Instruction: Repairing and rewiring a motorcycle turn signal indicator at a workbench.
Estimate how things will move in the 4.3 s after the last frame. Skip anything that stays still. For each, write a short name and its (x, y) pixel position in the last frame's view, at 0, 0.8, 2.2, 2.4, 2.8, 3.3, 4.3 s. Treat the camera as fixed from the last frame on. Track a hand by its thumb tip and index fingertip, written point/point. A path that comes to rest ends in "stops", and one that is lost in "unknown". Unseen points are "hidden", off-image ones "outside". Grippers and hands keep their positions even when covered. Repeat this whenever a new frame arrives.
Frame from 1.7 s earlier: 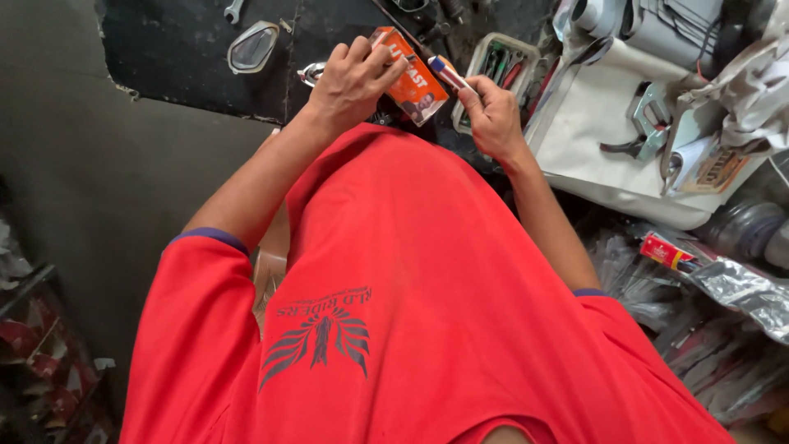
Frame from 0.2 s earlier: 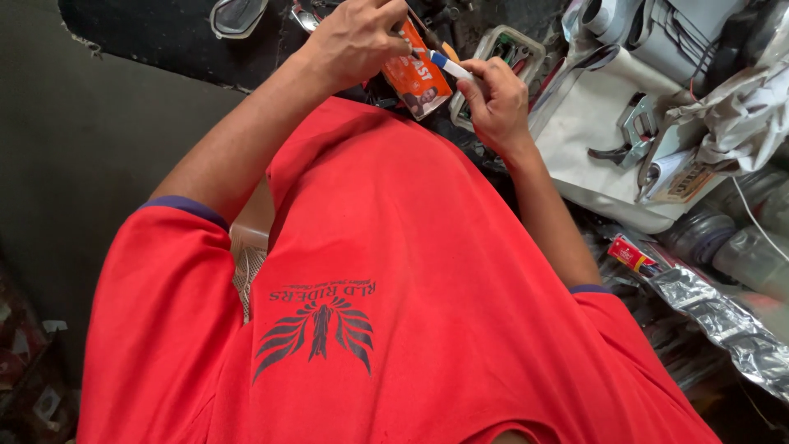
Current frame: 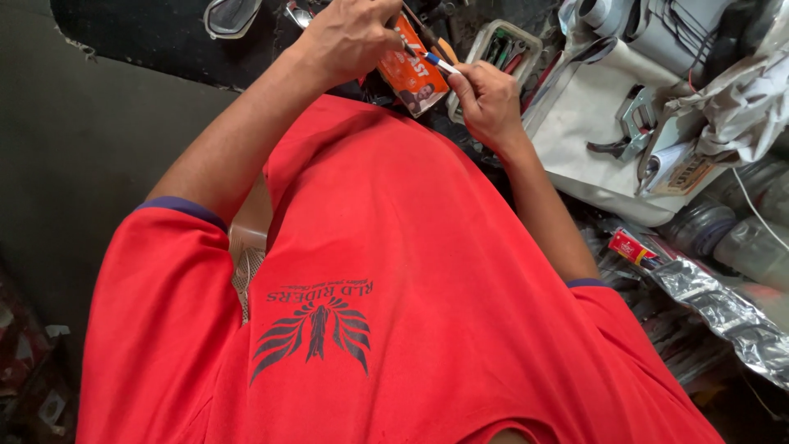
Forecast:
blue and white utility knife: (445, 65) (427, 56) (434, 59) (450, 66) (499, 31) (587, 58) (587, 58)
chrome turn signal with wires: (298, 15) (300, 13) (304, 8) (303, 7) (303, 23) (417, 46) (405, 91)
left hand: (390, 48)/(398, 47) (388, 45)/(405, 40) (389, 44)/(404, 41) (388, 42)/(403, 39) (387, 30)/(401, 9) (414, 59)/(430, 6) (421, 42)/(422, 56)
right hand: (449, 77)/(451, 68) (442, 69)/(441, 49) (442, 80)/(448, 56) (455, 81)/(459, 62) (505, 40)/(503, 40) (431, 36)/(445, 17) (434, 65)/(446, 63)

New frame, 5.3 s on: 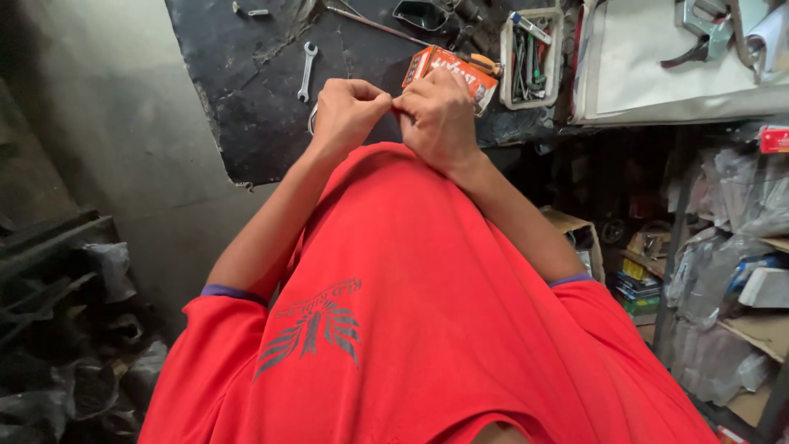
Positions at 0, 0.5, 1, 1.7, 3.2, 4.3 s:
chrome turn signal with wires: (392, 106) (366, 116) (374, 119) (374, 107) (371, 140) (367, 96)
red-handled wire cutters: hidden hidden hidden hidden (418, 95) (450, 131)
left hand: (384, 98)/(384, 100) (363, 92)/(368, 101) (384, 91)/(387, 108) (372, 88)/(370, 96) (360, 100)/(367, 104) (364, 92)/(362, 107)
right hand: (399, 106)/(399, 103) (377, 111)/(379, 111) (390, 106)/(397, 104) (376, 119)/(389, 119) (380, 121)/(383, 118) (450, 163)/(461, 156)

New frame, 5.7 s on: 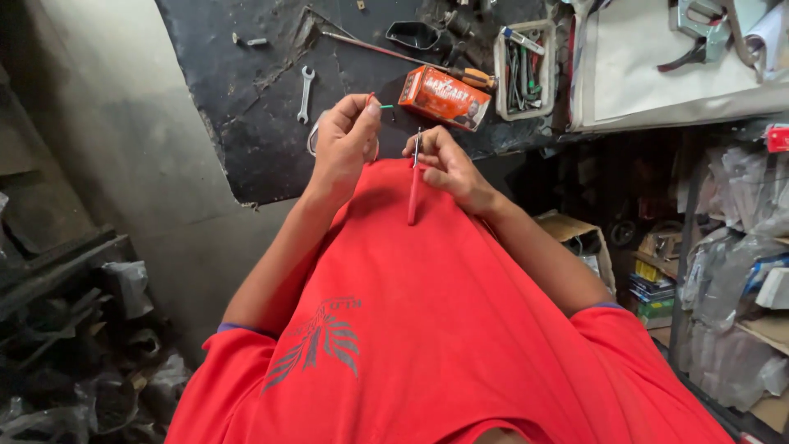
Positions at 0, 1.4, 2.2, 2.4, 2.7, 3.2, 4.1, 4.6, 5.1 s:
chrome turn signal with wires: (376, 111) (378, 149) (396, 74) (409, 98) (385, 55) (388, 136) (403, 84) (407, 83) (396, 43)
red-handled wire cutters: (415, 173) (399, 141) (464, 28) (475, 27) (480, 105) (460, 183) (424, 124) (415, 129) (405, 126)
left hand: (373, 104)/(380, 109) (373, 106)/(381, 110) outside/(315, 40) (380, 31)/(385, 52) (374, 51)/(378, 44) (390, 60)/(400, 59) (394, 81)/(399, 79) (400, 82)/(406, 80) (388, 38)/(381, 61)
right hand: (429, 173)/(426, 158) (403, 140)/(400, 101) (463, 5)/(467, 20) (473, 20)/(469, 11) (516, 80)/(482, 79) (458, 214)/(433, 148) (419, 129)/(409, 67) (420, 132)/(419, 65) (404, 127)/(398, 110)

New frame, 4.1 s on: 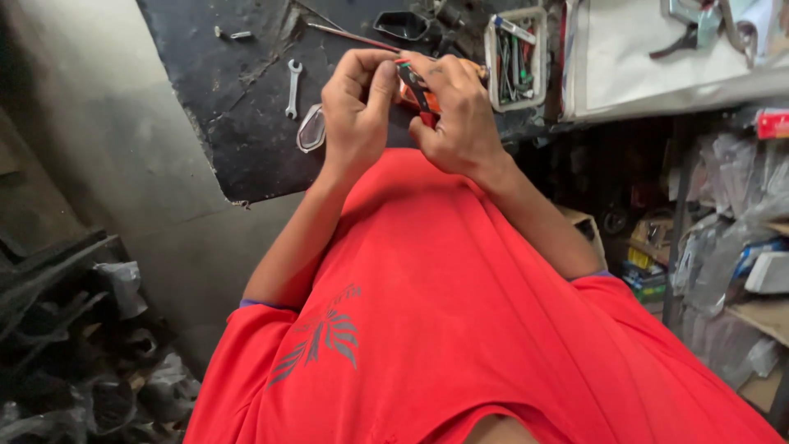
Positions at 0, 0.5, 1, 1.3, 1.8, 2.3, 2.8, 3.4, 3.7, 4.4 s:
orange Livfast battery box: (427, 99) (427, 99) (427, 99) (427, 99) (427, 99) (427, 99) (430, 74) stops
chrome turn signal with wires: (399, 69) (403, 67) (392, 27) outside (432, 90) (395, 81) (366, 141) (377, 132) (389, 119) (379, 136)
red-handled wire cutters: hidden hidden hidden hidden (481, 1) (500, 97) (509, 96) stops
left hand: (390, 65)/(395, 63) (396, 66)/(403, 65) (383, 21)/(376, 46) outside/(363, 10) (411, 12)/(415, 43) (380, 67)/(392, 61) (359, 98)/(365, 96) (384, 101)/(381, 95) (391, 101)/(377, 71) (381, 110)/(378, 106)
right hand: (417, 115)/(405, 51) (418, 119)/(415, 49) (402, 114)/(395, 96) (376, 80)/(373, 61) outside (487, 71)/(516, 50) (457, 81)/(455, 95) (408, 99)/(401, 88) (405, 108)/(404, 101) (412, 120)/(420, 108)

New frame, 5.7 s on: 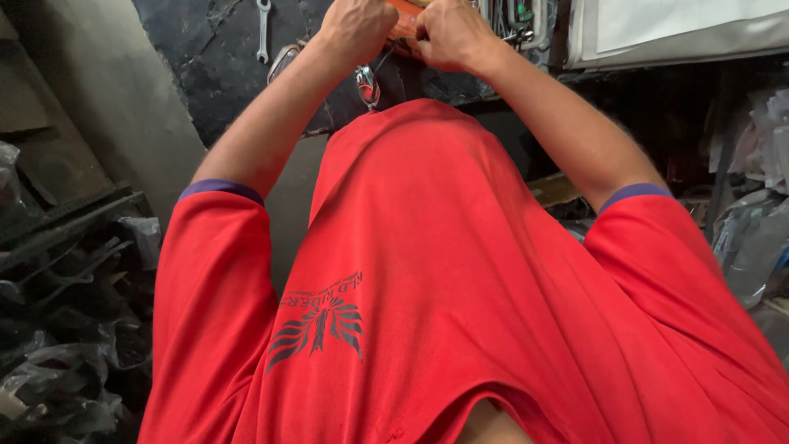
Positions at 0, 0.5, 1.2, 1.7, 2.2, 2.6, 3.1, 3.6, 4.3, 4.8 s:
chrome turn signal with wires: (366, 85) (366, 79) (382, 83) (411, 85) (413, 99) (375, 29) (443, 69) (417, 91) (374, 87) (410, 42)
right hand: (417, 41)/(419, 38) (420, 34)/(427, 37) (414, 76)/(415, 72) (419, 68)/(409, 46) (414, 69)/(404, 63) (453, 23)/(438, 31) (496, 6)/(463, 3) (485, 47)/(452, 48) (512, 78)/(501, 80) (526, 52)/(518, 58)

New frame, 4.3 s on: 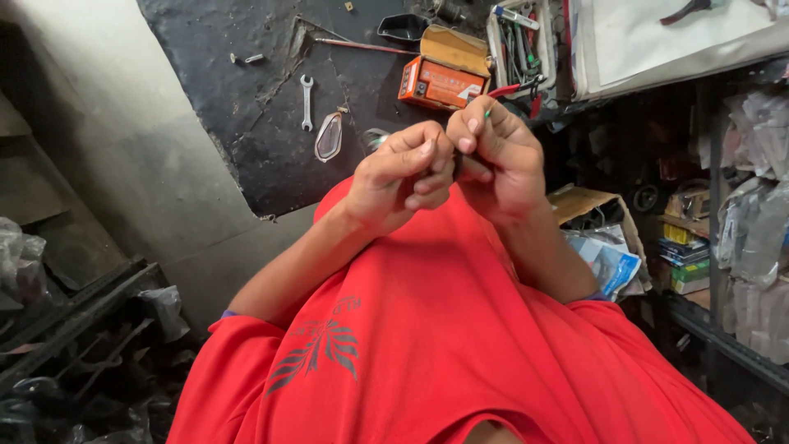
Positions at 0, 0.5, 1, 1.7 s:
chrome turn signal with wires: (378, 139) (405, 102) (412, 127) (413, 138)
left hand: (427, 140)/(431, 162) (421, 123)/(423, 145) (412, 99)/(416, 100) (413, 91)/(414, 80)
right hand: (494, 124)/(485, 127) (503, 102)/(497, 107) (450, 100)/(447, 102) (452, 98)/(451, 89)

